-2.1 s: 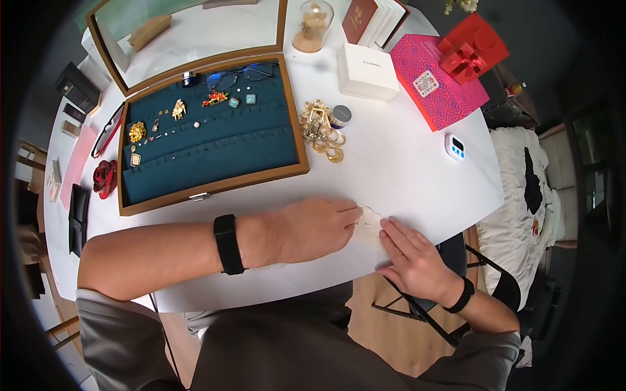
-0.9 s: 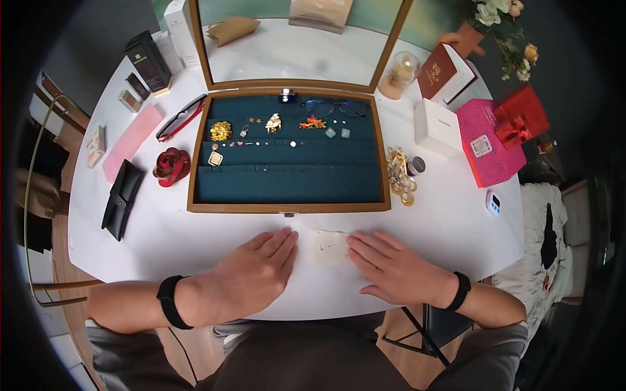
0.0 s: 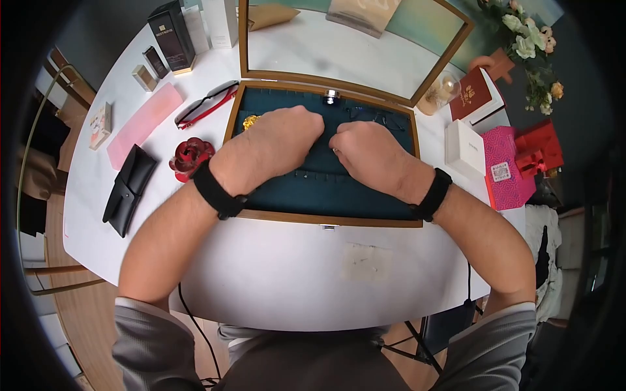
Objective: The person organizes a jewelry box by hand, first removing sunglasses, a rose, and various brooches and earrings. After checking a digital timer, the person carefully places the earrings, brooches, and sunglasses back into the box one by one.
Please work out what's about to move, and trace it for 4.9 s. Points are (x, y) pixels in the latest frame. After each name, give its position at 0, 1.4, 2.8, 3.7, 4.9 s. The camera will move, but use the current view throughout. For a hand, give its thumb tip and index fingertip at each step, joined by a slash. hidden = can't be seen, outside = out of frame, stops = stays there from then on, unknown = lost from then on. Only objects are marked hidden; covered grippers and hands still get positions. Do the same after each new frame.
left hand: (300, 148)/(307, 140) (354, 262)/(355, 262) (293, 142)/(303, 140) (293, 135)/(305, 126) (337, 226)/(344, 221)
right hand: (345, 152)/(340, 150) (398, 256)/(396, 252) (357, 146)/(353, 146) (403, 230)/(400, 228) (388, 262)/(390, 261)

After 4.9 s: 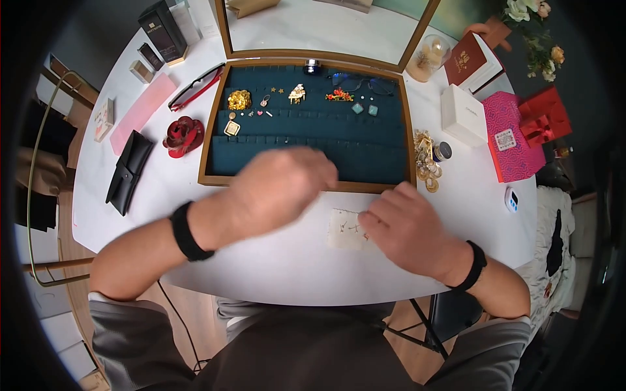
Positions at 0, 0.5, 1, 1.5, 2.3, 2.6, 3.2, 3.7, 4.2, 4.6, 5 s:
left hand: (315, 188)/(322, 182) (283, 140)/(291, 133) (287, 122)/(294, 119) (341, 235)/(343, 232) (312, 207)/(316, 206) (321, 243)/(324, 240) (315, 249)/(324, 232) (304, 256)/(322, 233) (303, 253)/(322, 227) (318, 260)/(328, 248) (324, 258)/(333, 249)
right hand: (374, 228)/(376, 227) (397, 139)/(398, 140) (402, 127)/(403, 127) (374, 98)/(369, 95) (372, 95)/(367, 95) (378, 97)/(371, 97) (380, 99)/(375, 98) (374, 216)/(375, 212) (391, 159)/(390, 160) (369, 100)/(366, 96) (373, 95)/(372, 92)

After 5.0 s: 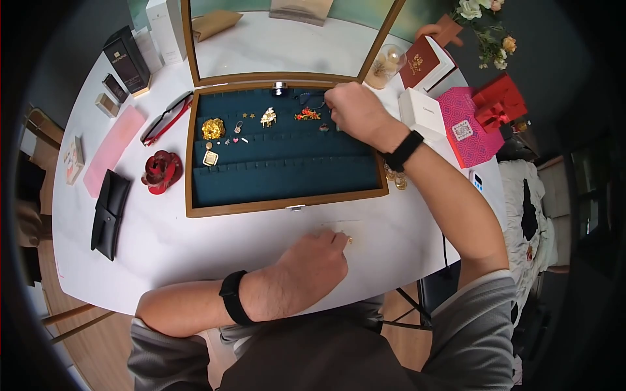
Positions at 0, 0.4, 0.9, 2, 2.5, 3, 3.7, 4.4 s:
gold flower brooch: (213, 128) (213, 128) (213, 128) (218, 132) (215, 128) (233, 115) (410, 158) hidden
red and orange brooch: (307, 114) (307, 114) (307, 114) (307, 114) (333, 143) (366, 181) hidden hidden
left hand: (318, 266)/(325, 257) (309, 265)/(317, 254) (302, 260)/(314, 253) (209, 150)/(222, 124) (205, 135)/(217, 118) (226, 126)/(221, 111) (400, 157)/(400, 150) (247, 143)/(260, 124)
right hand: (338, 110)/(337, 107) (359, 209)/(355, 205) (355, 251)/(351, 247) (344, 147)/(340, 145) (308, 114)/(302, 110) (373, 184)/(369, 177) (411, 170)/(410, 166) (369, 141)/(368, 137)

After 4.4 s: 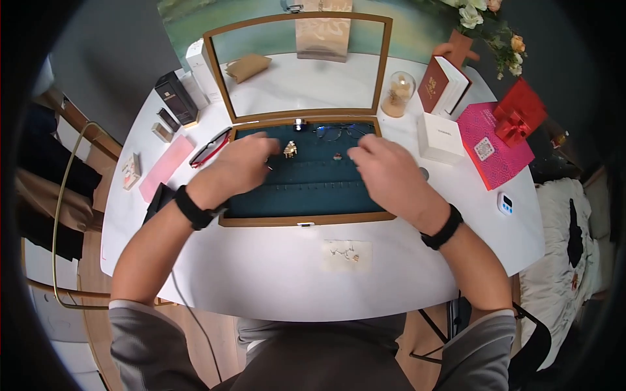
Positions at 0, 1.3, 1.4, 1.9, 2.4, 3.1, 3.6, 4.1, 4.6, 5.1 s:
gold perfume-bottle brooch: hidden (275, 178) (292, 191) (307, 215) hidden hidden hidden hidden hidden hidden
left hand: (267, 169)/(277, 155) (269, 172)/(273, 171) (287, 182)/(291, 185) (312, 208)/(317, 214) (405, 182)/(402, 185) (248, 173)/(253, 162) (249, 168)/(251, 168) (255, 164)/(262, 160) (328, 259)/(326, 256) (244, 175)/(245, 167)
right hand: (366, 165)/(364, 161) (429, 188)/(427, 185) (427, 188)/(426, 186) (413, 167)/(416, 168) (422, 155)/(430, 166) (409, 166)/(417, 176) (404, 170)/(411, 179) (387, 177)/(390, 178) (279, 165)/(274, 162) (273, 161)/(269, 162)

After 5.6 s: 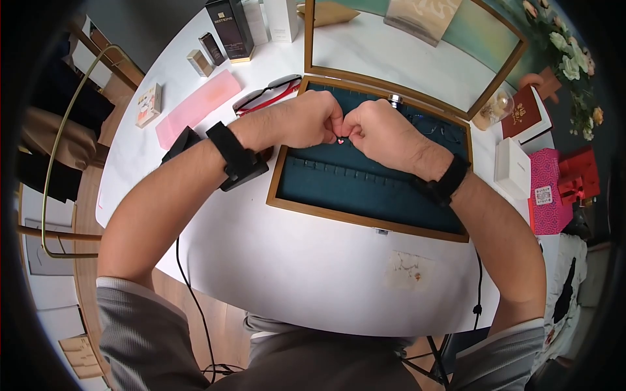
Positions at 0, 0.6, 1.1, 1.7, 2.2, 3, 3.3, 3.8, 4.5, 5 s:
left hand: (331, 139)/(336, 134) (340, 143)/(340, 135) (339, 134)/(341, 132) (386, 191)/(391, 191) (396, 274)/(402, 273) (327, 146)/(337, 136) (329, 142)/(334, 135) (344, 147)/(347, 140) (335, 149)/(338, 136) (337, 137)/(341, 135)
right hand: (356, 133)/(348, 133) (359, 132)/(356, 136) (391, 126)/(385, 125) (450, 239)/(448, 238) (432, 276)/(428, 273) (437, 271)/(435, 269) (437, 272)/(437, 270) (432, 271)/(434, 270) (465, 205)/(468, 205) (454, 200)/(455, 198)

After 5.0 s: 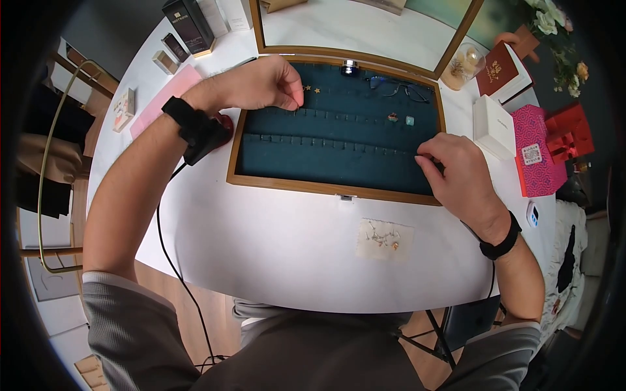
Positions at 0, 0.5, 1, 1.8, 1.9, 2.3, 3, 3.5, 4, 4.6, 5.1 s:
teal square earring: (393, 117) (393, 117) (393, 117) (393, 117) (393, 117) (393, 117) (386, 114) (379, 106) (417, 109) (467, 117) hidden
teal square earring: (410, 120) (410, 120) (410, 120) (410, 120) (410, 120) hidden hidden hidden hidden (474, 116) hidden
padlock drop earring: (301, 95) (301, 95) (301, 95) hidden hidden hidden hidden hidden (302, 79) hidden hidden
left hand: (293, 109)/(297, 106) (297, 95)/(299, 90) (366, 234)/(371, 228) (334, 128)/(352, 122) (315, 106)/(335, 94) (299, 93)/(316, 74) (301, 84)/(309, 79) (287, 73)/(299, 70) (294, 80)/(301, 77) (321, 94)/(331, 87) (281, 76)/(293, 69)
right hand: (424, 159)/(425, 156) (423, 166)/(425, 163) (428, 186)/(431, 183) (456, 178)/(458, 176) (457, 163)/(457, 158) (414, 119)/(407, 106) (389, 120)/(384, 115) (381, 107)/(380, 105) (381, 112)/(384, 107) (462, 128)/(464, 117) (476, 180)/(474, 173)

